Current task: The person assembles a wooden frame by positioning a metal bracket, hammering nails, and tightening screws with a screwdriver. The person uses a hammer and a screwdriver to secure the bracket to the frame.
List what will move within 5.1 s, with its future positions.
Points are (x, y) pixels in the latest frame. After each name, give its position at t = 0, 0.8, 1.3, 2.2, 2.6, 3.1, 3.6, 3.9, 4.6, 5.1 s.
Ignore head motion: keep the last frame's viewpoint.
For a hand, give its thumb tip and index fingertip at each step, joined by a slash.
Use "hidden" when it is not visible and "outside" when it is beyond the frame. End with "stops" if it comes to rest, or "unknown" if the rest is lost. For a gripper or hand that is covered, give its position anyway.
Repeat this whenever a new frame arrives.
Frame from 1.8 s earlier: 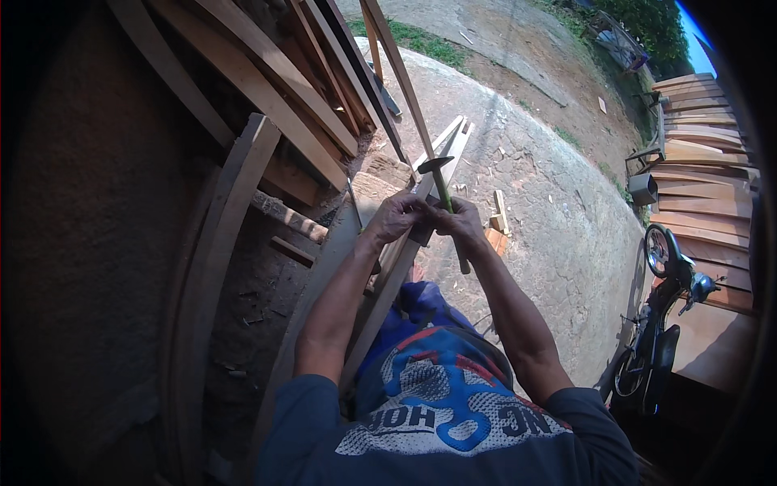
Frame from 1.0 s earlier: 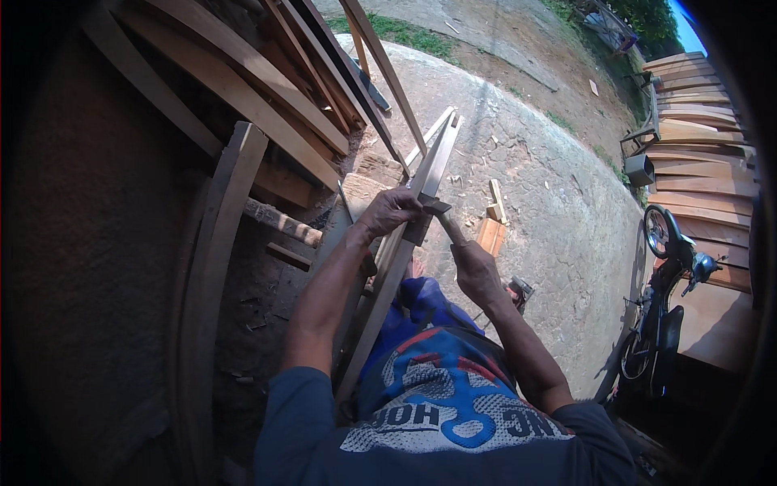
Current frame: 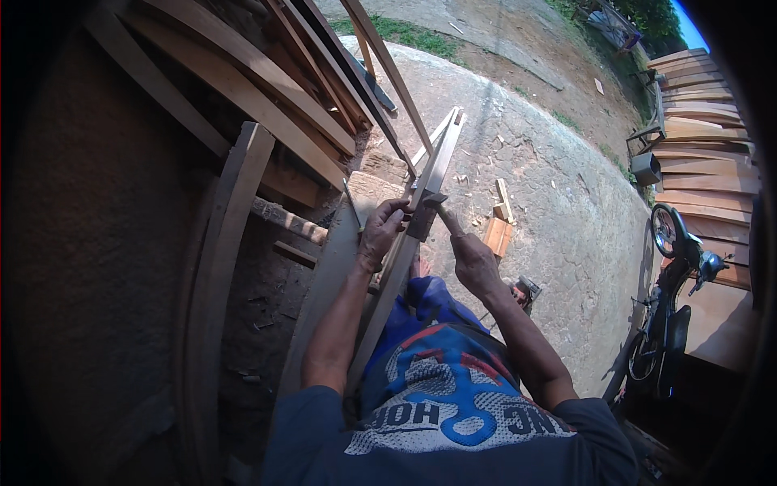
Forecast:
hammer with green handle: (450, 222) (464, 213) (457, 216) (458, 203) (442, 192) (336, 297) (333, 305) stops
screwdriver with red handle: (361, 227) (361, 227) (361, 227) (361, 227) (361, 227) (361, 227) (361, 227) (361, 225) (463, 224) (446, 218)
left hand: (402, 211)/(409, 202) (432, 211)/(424, 201) (429, 201)/(421, 205) (432, 208)/(418, 201) (424, 205)/(418, 201) (393, 326)/(390, 321) (355, 299)/(355, 295) (360, 278)/(360, 275) (505, 215)/(497, 206) (490, 204)/(482, 203)
right hand: (457, 248)/(448, 211) (460, 238)/(462, 199) (459, 235)/(456, 202) (457, 222)/(454, 188) (449, 216)/(439, 181) (339, 304)/(332, 306) (357, 259)/(351, 250) (367, 245)/(365, 229) (514, 237)/(483, 229) (489, 227)/(463, 219)

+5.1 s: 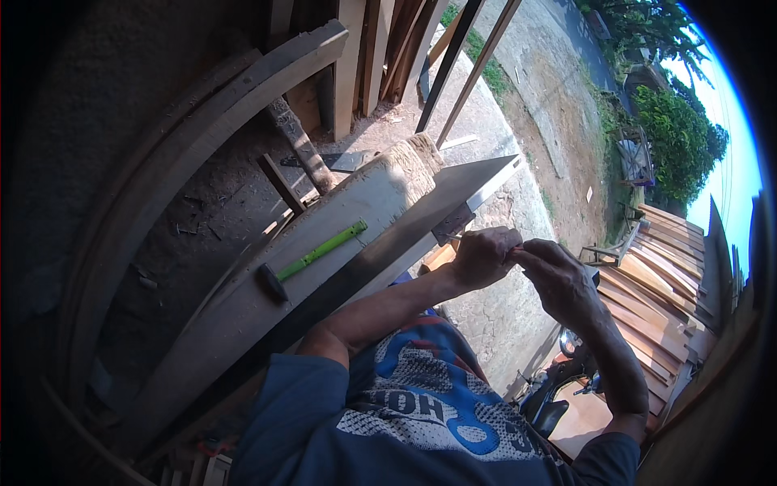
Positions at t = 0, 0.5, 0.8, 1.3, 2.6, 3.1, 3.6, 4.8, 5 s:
left hand: (521, 252)/(515, 247) (520, 248)/(513, 243) (516, 249)/(510, 241) (518, 253)/(520, 236) (524, 251)/(523, 239) (453, 255)/(433, 211) (437, 232)/(434, 218) stops
right hand: (528, 273)/(516, 256) (528, 267)/(512, 252) (536, 266)/(518, 250) (525, 263)/(520, 243) (529, 255)/(536, 234) (513, 256)/(516, 228) (510, 261)/(504, 239) (505, 240)/(510, 234) (512, 255)/(505, 239)

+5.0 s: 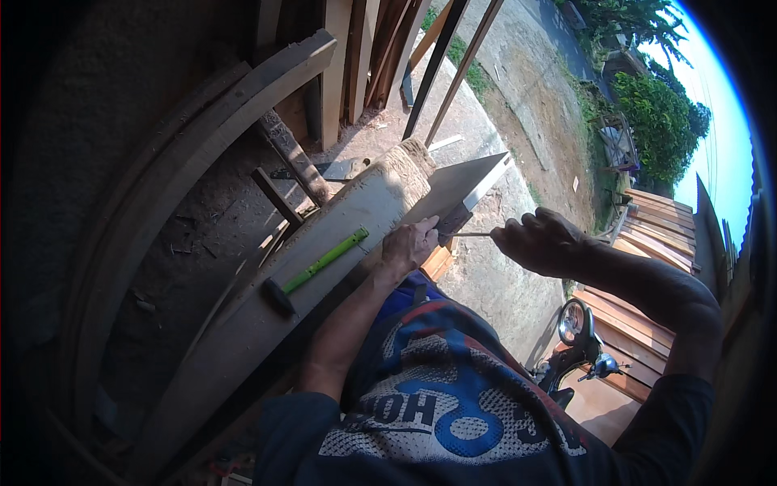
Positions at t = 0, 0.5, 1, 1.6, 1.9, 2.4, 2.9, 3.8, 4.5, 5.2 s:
left hand: (433, 231)/(433, 219) (449, 251)/(424, 228) (449, 249)/(427, 232) (448, 247)/(426, 230) (449, 248)/(426, 231) (448, 248)/(426, 233) (450, 247)/(427, 231) (452, 248)/(430, 231) stops
right hand: (512, 250)/(504, 235) (515, 246)/(505, 237) (517, 245)/(507, 240) (501, 231)/(515, 243) (519, 245)/(505, 232) (512, 253)/(502, 241) (512, 253)/(506, 240) (510, 249)/(504, 234) (519, 257)/(500, 241) (515, 248)/(501, 239)

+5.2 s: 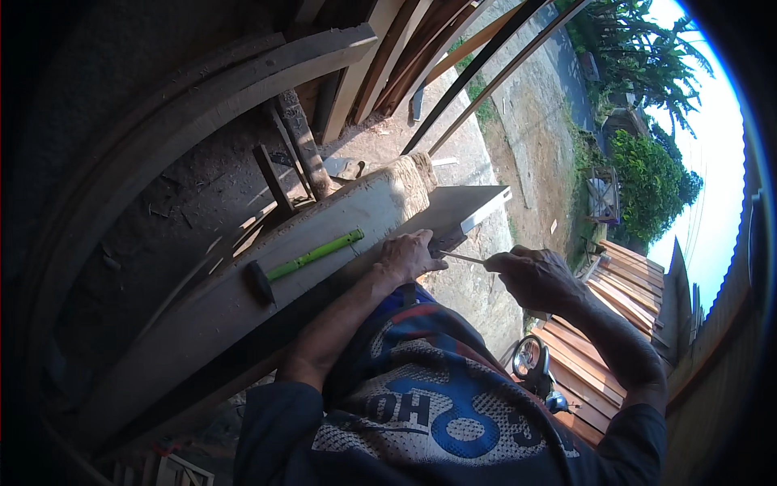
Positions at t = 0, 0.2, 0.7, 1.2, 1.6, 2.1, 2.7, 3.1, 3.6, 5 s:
screwdriver with red handle: (486, 262) (502, 257) (495, 262) (502, 260) (497, 258) (496, 259) (495, 252) (489, 247) (489, 248) (498, 244)
left hand: (445, 267)/(426, 240) (448, 256)/(440, 231) (439, 245)/(438, 240) (438, 242)/(439, 238) (440, 242)/(440, 238) (439, 243)/(440, 239) (439, 241)/(440, 236) (430, 233)/(436, 230) (454, 245)/(464, 219) (512, 252)/(510, 239)
right hand: (506, 277)/(494, 267) (520, 278)/(507, 264) (513, 279)/(501, 267) (519, 280)/(508, 267) (517, 276)/(505, 264) (515, 276)/(502, 266) (523, 270)/(504, 260) (516, 256)/(509, 252) (511, 256)/(519, 242) (515, 245)/(524, 260)

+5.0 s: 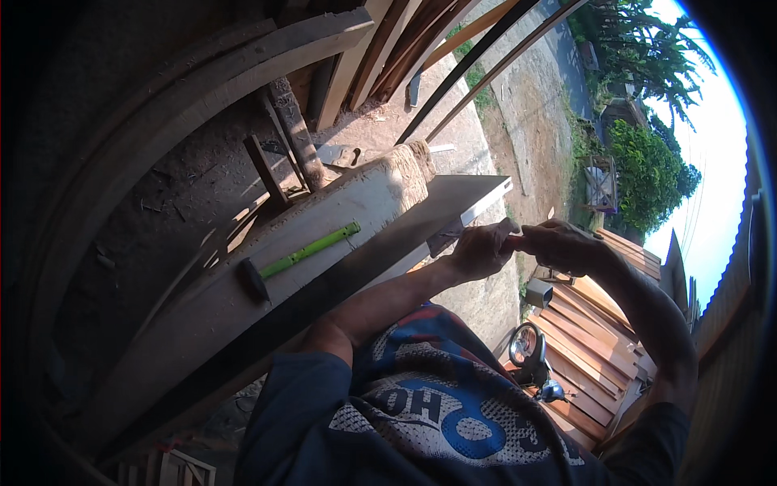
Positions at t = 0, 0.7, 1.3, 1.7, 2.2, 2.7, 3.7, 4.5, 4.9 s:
left hand: (511, 248)/(511, 235) (502, 254)/(507, 233) (286, 274)/(254, 233) (279, 277)/(258, 242) stops
right hand: (516, 242)/(525, 257) (503, 259)/(507, 237) (507, 267)/(502, 255) (496, 252)/(496, 242) (493, 247)/(493, 253) (496, 241)/(503, 253) (509, 256)/(499, 242) (503, 238)/(507, 255) (508, 261)/(502, 248)

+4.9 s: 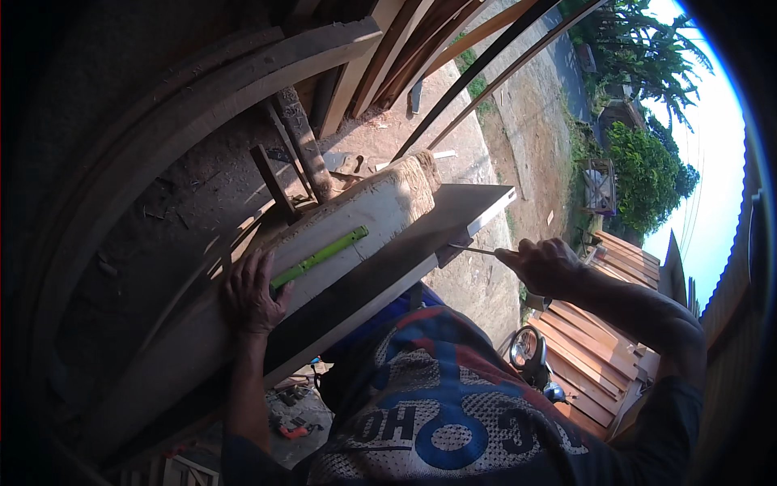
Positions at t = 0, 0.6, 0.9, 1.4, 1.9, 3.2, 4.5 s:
screwdriver with red handle: (495, 253) (501, 252) (498, 254) (504, 261) (497, 256) (510, 266) (510, 267)
right hand: (514, 268)/(508, 255) (516, 259)/(510, 253) (512, 264)/(503, 251) (509, 264)/(515, 270) (509, 266)/(499, 258) (526, 284)/(516, 272) (525, 284)/(516, 272)

